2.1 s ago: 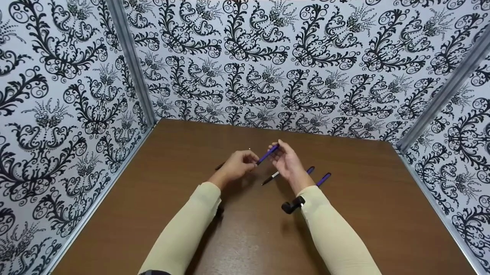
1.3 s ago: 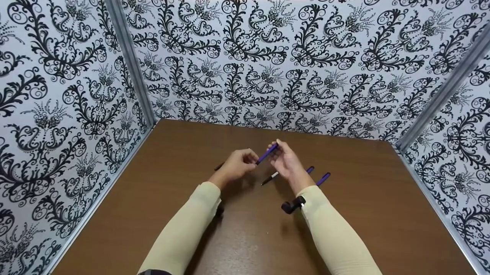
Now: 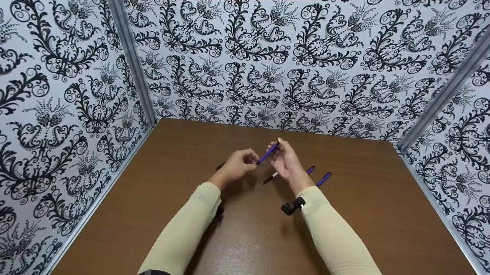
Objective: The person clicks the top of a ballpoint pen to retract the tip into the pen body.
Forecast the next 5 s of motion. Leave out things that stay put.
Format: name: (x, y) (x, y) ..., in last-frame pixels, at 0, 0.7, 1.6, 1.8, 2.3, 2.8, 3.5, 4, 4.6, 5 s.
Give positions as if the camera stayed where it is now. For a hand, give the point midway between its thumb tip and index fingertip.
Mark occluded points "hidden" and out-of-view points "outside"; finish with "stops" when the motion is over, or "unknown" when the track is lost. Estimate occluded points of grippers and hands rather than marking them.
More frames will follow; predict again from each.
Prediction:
blue ballpoint pen: (264, 157) (265, 157) (265, 157) (263, 156) (261, 155) (258, 155) (255, 159) (252, 163) (251, 166) (250, 166)
left hand: (259, 166) (260, 166) (259, 165) (259, 165) (255, 164) (251, 165) (250, 169) (249, 172) stops
right hand: (278, 144) (279, 144) (279, 143) (279, 144) (278, 147) (281, 150) (286, 155) stops

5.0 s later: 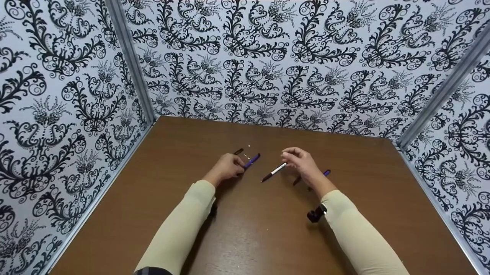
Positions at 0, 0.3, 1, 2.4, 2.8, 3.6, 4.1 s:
blue ballpoint pen: (249, 163) (250, 163) (249, 164) (259, 156) stops
left hand: (246, 172) (246, 172) (245, 172) (259, 166) (264, 169) (268, 174) (270, 178)

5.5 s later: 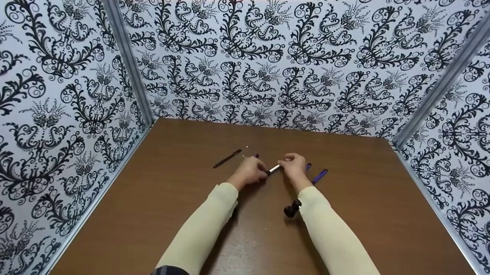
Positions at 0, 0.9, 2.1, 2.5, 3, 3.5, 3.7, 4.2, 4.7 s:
white and black ballpoint pen: (272, 171) (271, 159) (271, 155) stops
left hand: (269, 176) (268, 168) (268, 163) stops
right hand: (283, 161) (283, 148) (281, 142) stops

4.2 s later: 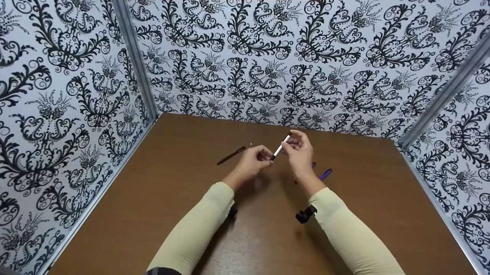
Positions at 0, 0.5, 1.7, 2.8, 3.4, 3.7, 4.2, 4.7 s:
white and black ballpoint pen: (277, 152) (277, 152) (276, 152) (274, 154) (274, 160) (273, 162) (272, 163) (271, 166)
left hand: (274, 162) (273, 162) (271, 163) (269, 165) (268, 169) (268, 170) stops
right hand: (287, 140) (287, 140) (288, 143) (296, 151) (299, 155) stops

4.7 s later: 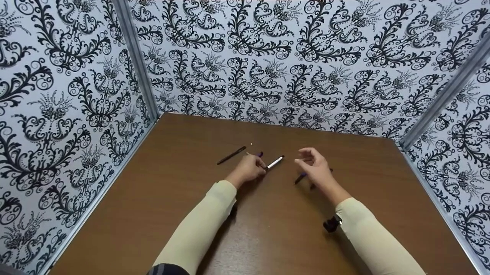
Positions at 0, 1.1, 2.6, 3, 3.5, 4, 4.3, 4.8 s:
blue ballpoint pen: (302, 177) (302, 177) (302, 177) (302, 177) (302, 177) (302, 177) (302, 177) (308, 170)
left hand: (266, 173) (266, 175) (283, 173) (290, 175) (298, 176) (307, 176) stops
right hand: (298, 158) (299, 159) (313, 157) (319, 156) (320, 155) (319, 156) (317, 155) (315, 158)

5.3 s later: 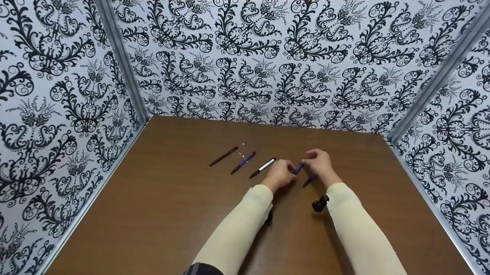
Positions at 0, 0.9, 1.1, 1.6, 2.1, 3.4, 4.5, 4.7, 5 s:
blue ballpoint pen: (299, 170) (298, 170) (298, 170) (298, 166) (298, 163) (298, 153) stops
left hand: (299, 177) (297, 178) (297, 178) (296, 173) (296, 171) (295, 162) stops
right hand: (306, 159) (306, 161) (306, 160) (307, 156) (307, 152) (304, 142) stops

